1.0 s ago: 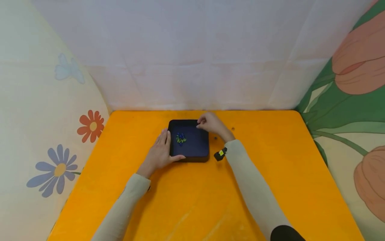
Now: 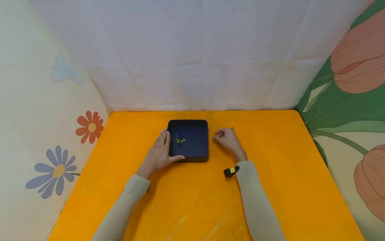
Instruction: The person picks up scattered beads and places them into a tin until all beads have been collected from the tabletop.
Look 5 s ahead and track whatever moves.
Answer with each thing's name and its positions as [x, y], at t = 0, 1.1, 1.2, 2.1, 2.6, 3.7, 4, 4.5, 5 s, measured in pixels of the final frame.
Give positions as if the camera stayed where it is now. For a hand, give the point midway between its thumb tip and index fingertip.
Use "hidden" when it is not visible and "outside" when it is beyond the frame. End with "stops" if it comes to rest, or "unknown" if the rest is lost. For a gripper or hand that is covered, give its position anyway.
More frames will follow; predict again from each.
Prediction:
small translucent bead: [214, 139] [215, 139] [215, 138] [215, 138] [215, 138] [215, 138] [214, 136] [213, 132] [208, 130]
right hand: [207, 136] [208, 139] [208, 139] [208, 140] [208, 140] [208, 139] [208, 137] [206, 133] [202, 130]

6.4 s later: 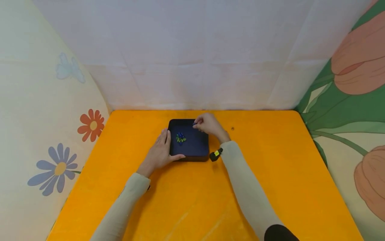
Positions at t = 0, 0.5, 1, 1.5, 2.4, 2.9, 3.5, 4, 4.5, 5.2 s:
small translucent bead: [194, 125] [191, 125] [188, 126] [186, 126] hidden hidden hidden hidden hidden hidden
right hand: [187, 126] [184, 127] [180, 127] [179, 128] [182, 124] [190, 123] [206, 125] [217, 129] [219, 133] [218, 133]

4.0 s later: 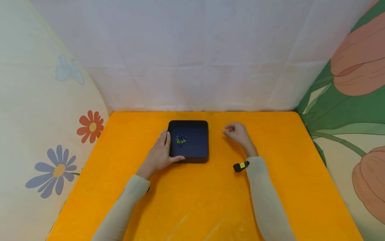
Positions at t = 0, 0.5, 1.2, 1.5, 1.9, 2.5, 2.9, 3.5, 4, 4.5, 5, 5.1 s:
dark blue bead: [226, 133] [225, 133] [225, 134] [225, 133] [225, 133] [225, 133] [225, 133] [225, 132] [218, 127] [209, 124] [200, 124] [198, 125]
right hand: [217, 130] [219, 134] [218, 134] [218, 134] [218, 134] [218, 134] [218, 135] [219, 133] [211, 129] [202, 125] [193, 125] [192, 125]

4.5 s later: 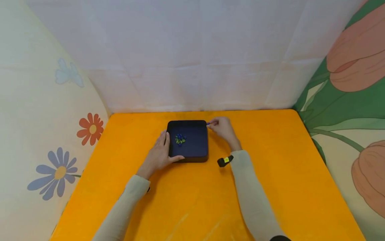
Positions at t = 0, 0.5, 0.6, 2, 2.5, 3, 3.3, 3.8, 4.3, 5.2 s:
dark blue bead: [208, 124] [199, 124] [197, 124] [183, 126] [183, 128] hidden hidden hidden hidden hidden
right hand: [201, 125] [192, 125] [191, 125] [176, 128] [176, 129] [178, 126] [183, 124] [193, 121] [209, 123] [225, 129]

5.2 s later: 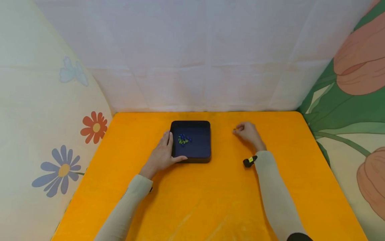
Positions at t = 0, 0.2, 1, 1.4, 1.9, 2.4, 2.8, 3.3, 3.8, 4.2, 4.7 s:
small translucent bead: [235, 130] [235, 130] [234, 130] [235, 130] [235, 130] [234, 129] [232, 129] [227, 126] [221, 124] [216, 123] [206, 121]
right hand: [228, 130] [228, 130] [228, 131] [228, 131] [228, 131] [228, 131] [225, 130] [220, 127] [214, 124] [209, 123] [199, 121]

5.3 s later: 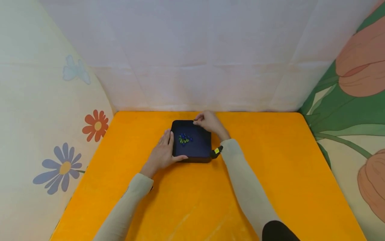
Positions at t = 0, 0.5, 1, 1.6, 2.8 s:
small translucent bead: [194, 121] [188, 123] [187, 125] [188, 125] hidden
right hand: [188, 122] [181, 124] [180, 126] [181, 126] [184, 123]

